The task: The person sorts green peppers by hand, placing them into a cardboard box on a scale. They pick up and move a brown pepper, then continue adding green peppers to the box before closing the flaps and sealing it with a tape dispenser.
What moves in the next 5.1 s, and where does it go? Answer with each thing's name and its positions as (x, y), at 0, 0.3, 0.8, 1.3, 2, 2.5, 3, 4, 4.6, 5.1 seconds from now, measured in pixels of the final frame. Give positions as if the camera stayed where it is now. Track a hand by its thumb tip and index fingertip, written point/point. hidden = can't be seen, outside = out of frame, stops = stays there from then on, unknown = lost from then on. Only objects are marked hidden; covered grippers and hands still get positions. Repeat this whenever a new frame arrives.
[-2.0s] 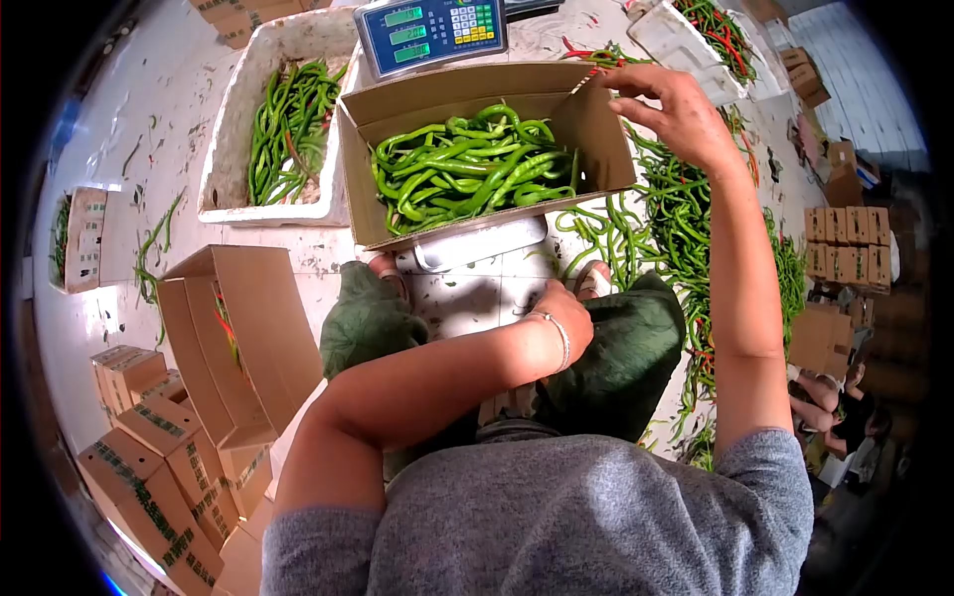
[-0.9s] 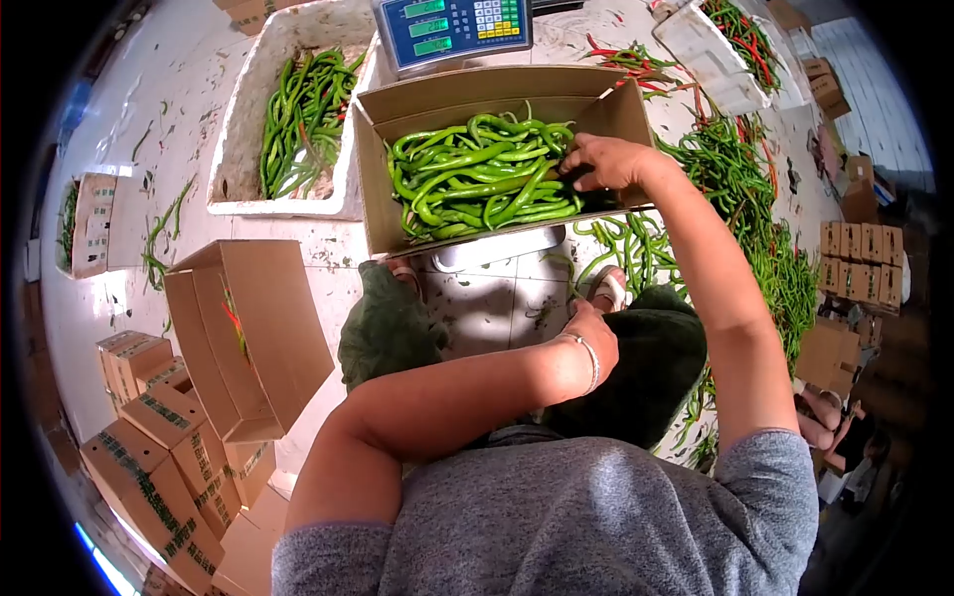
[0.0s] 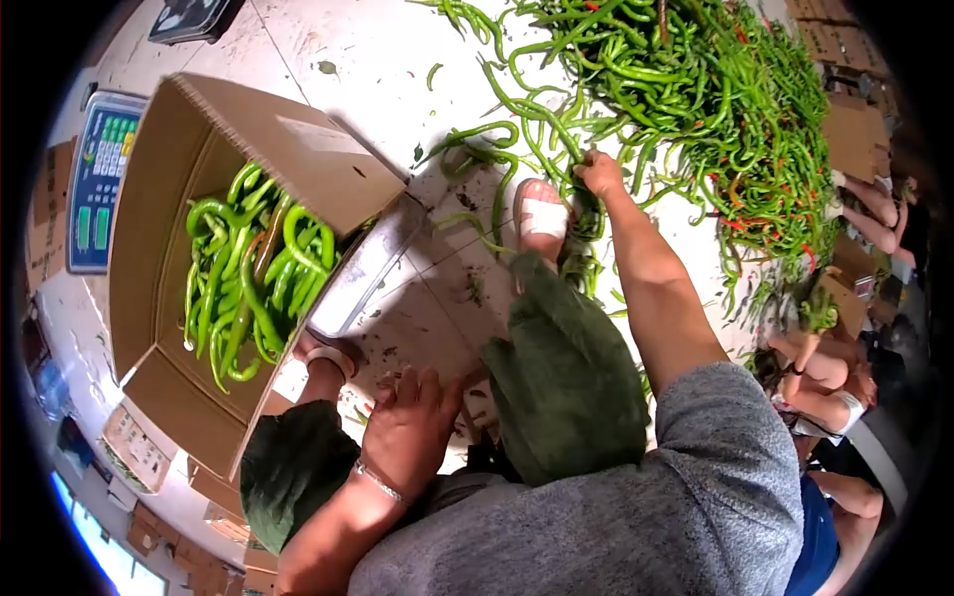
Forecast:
handful of green peppers: (563, 134) (581, 103) (575, 66) (460, 97) (505, 142) (514, 130) (586, 120) (714, 112) (847, 264) hidden
left hand: (445, 424)/(453, 381) (435, 405)/(449, 353) (430, 395)/(443, 341) (436, 400)/(453, 342) (450, 405)/(467, 348) (454, 406)/(472, 351) (463, 405)/(481, 350) (457, 439)/(471, 404) (440, 462)/(436, 435) (439, 484)/(433, 457)
right hand: (575, 166)/(585, 157) (590, 132)/(596, 125) (572, 92)/(575, 87) (499, 109)/(498, 103) (536, 164)/(540, 154) (550, 165)/(549, 146) (621, 137)/(616, 118) (699, 170)/(699, 143) (847, 327)/(853, 285) unknown

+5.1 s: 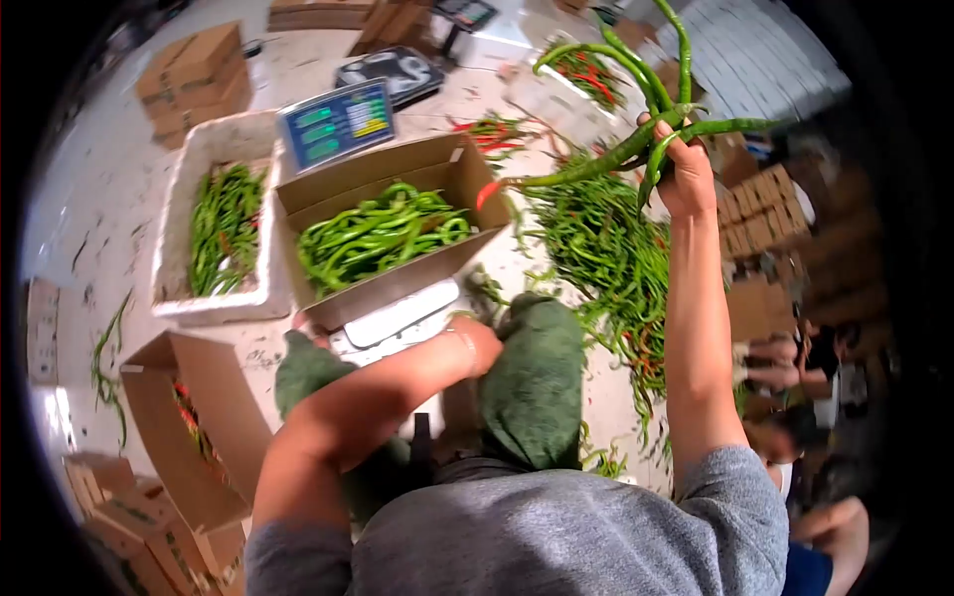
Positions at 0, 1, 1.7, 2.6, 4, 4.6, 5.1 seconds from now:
handful of green peppers: (665, 113) (388, 207) (357, 233) (330, 336) hidden hidden hidden
long brown-green pepper: hidden hidden hidden hidden (401, 218) (375, 197) (368, 190)
dark green pepper with red tip: (581, 168) (329, 206) hidden (120, 240) hidden hidden hidden
left hand: (481, 375)/(481, 355) (473, 362)/(473, 357) (472, 364)/(473, 351) (183, 308)/(167, 269) (377, 219)/(378, 236) (345, 207)/(372, 214) (347, 202)/(380, 196)
right hand: (661, 121)/(655, 109) (444, 207)/(421, 181) (372, 210)/(360, 206) (330, 177)/(321, 97) (557, 169)/(549, 165) (561, 187)/(558, 181) (564, 194)/(562, 189)

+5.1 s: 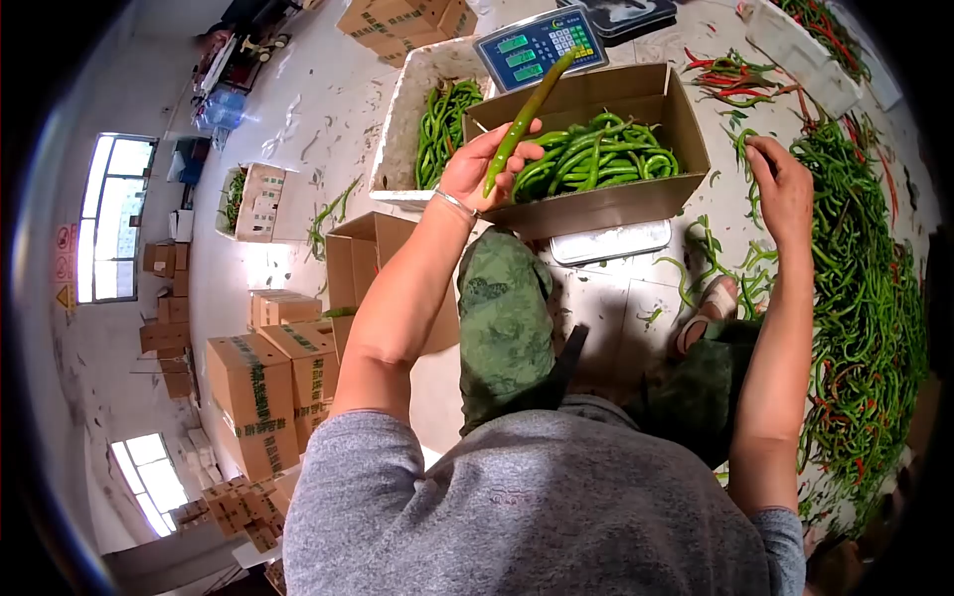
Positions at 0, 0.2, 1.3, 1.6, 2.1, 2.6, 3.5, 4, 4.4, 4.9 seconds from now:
long brown-green pepper: (525, 118) (531, 113) (605, 201) (609, 98) (574, 127) (363, 262) (361, 317) (387, 308) (399, 311) hidden
left hand: (499, 128)/(535, 124) (514, 132)/(537, 122) (562, 188)/(602, 163) (593, 124)/(597, 108) (562, 129)/(578, 131) (346, 257)/(359, 245) (406, 330)/(403, 324) (401, 338)/(400, 334) (364, 316)/(364, 315) (377, 276)/(356, 259)
right hand: (751, 149)/(753, 144) (754, 152)/(755, 147) (718, 126)/(720, 123) (725, 129)/(728, 125) (748, 140)/(750, 136) (771, 183)/(773, 177) (845, 328)/(845, 321) (832, 356)/(825, 353) (817, 391)/(808, 392) (778, 454)/(777, 453)

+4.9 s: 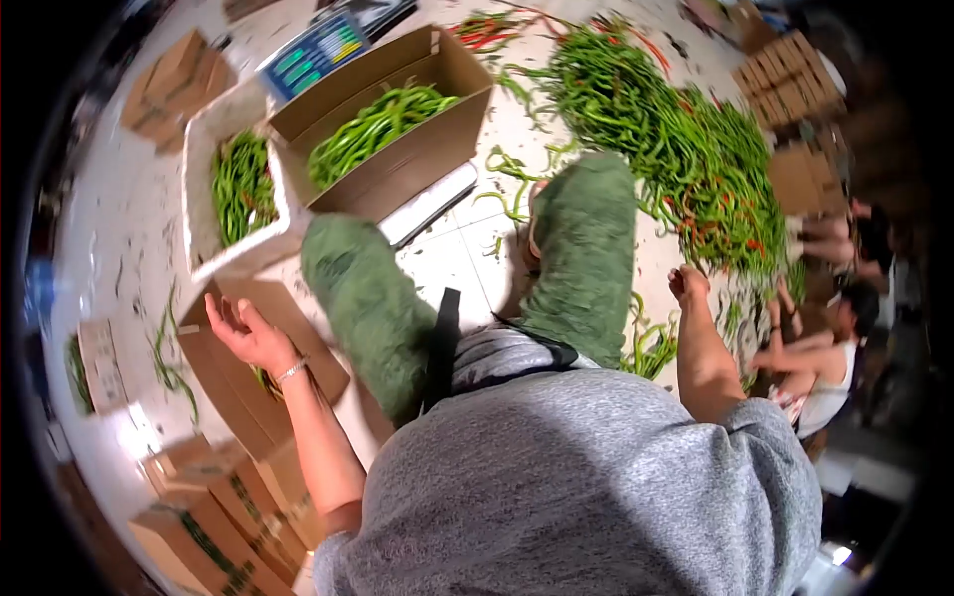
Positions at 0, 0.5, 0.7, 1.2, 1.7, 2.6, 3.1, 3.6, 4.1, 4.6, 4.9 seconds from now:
bunch of curved green peppers: hidden hidden hidden hidden hidden (568, 166) (545, 160) (547, 154) (559, 146) (563, 155) (557, 154)
left hand: (240, 302)/(211, 298) (518, 185)/(523, 163) (531, 197)/(530, 183) (531, 207)/(526, 202) (586, 164)/(586, 166) (565, 150)/(566, 154) (552, 163)/(549, 164) (552, 154)/(551, 159) (553, 135)/(555, 136) (557, 145)/(560, 147) (554, 146)/(556, 147)
right hand: (682, 267)/(681, 267) (631, 324)/(632, 335) (634, 299)/(634, 300) (629, 232)/(637, 223) (634, 206)/(638, 209) (590, 183)/(601, 186) (569, 165)/(569, 166) (561, 167)/(561, 161) (615, 205)/(621, 205) (626, 183)/(619, 183) (617, 163)/(612, 170)

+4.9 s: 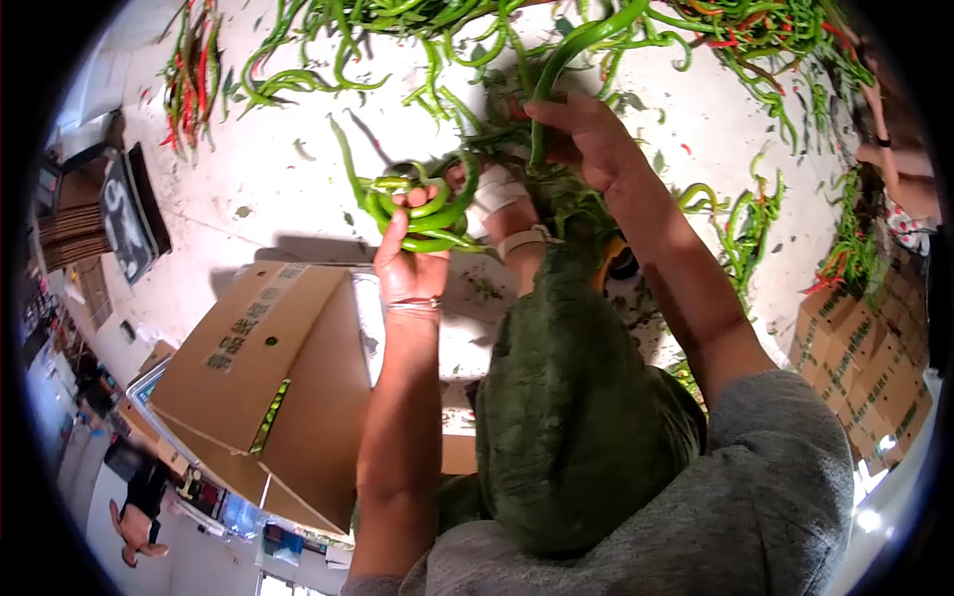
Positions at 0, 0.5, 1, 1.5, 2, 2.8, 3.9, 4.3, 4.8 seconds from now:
bunch of curved green peppers: (414, 213) (357, 240) (353, 238) (187, 470) outside outside outside outside outside
large long green pepper: (560, 57) (424, 72) (388, 118) (166, 495) hidden outside outside outside outside
left hand: (394, 215)/(401, 197) (351, 241)/(351, 232) (342, 229)/(351, 214) (164, 500)/(149, 458) outside outside outside outside outside
right hand: (532, 104)/(532, 106) (373, 140)/(394, 139) (355, 187)/(360, 188) outside/(338, 588) unknown

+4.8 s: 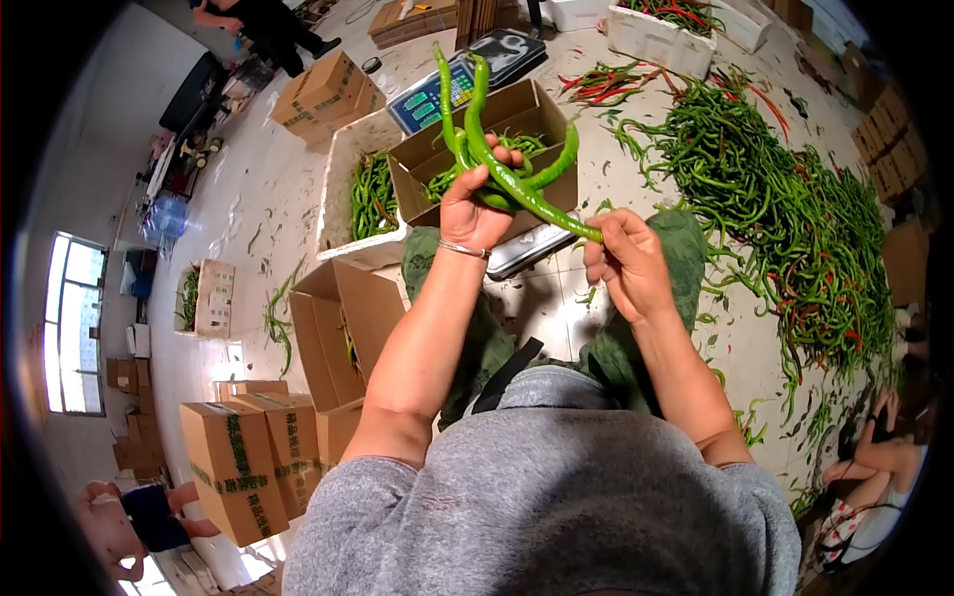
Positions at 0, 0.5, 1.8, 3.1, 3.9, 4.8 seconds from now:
bunch of curved green peppers: (492, 170) (466, 143) (473, 145) (470, 155) (482, 164) (493, 170)
large long green pepper: (498, 170) (508, 129) (475, 89) (497, 115) stops
left hand: (481, 171)/(491, 139) (495, 164)/(495, 142) (465, 133)/(456, 126) (492, 158)/(488, 153) (471, 155)/(466, 140) (516, 168)/(506, 135)
right hand: (611, 220)/(595, 228) (586, 210)/(575, 207) (619, 66)/(611, 69) (601, 78)/(598, 82) (606, 77)/(601, 81) (611, 76)/(606, 80)

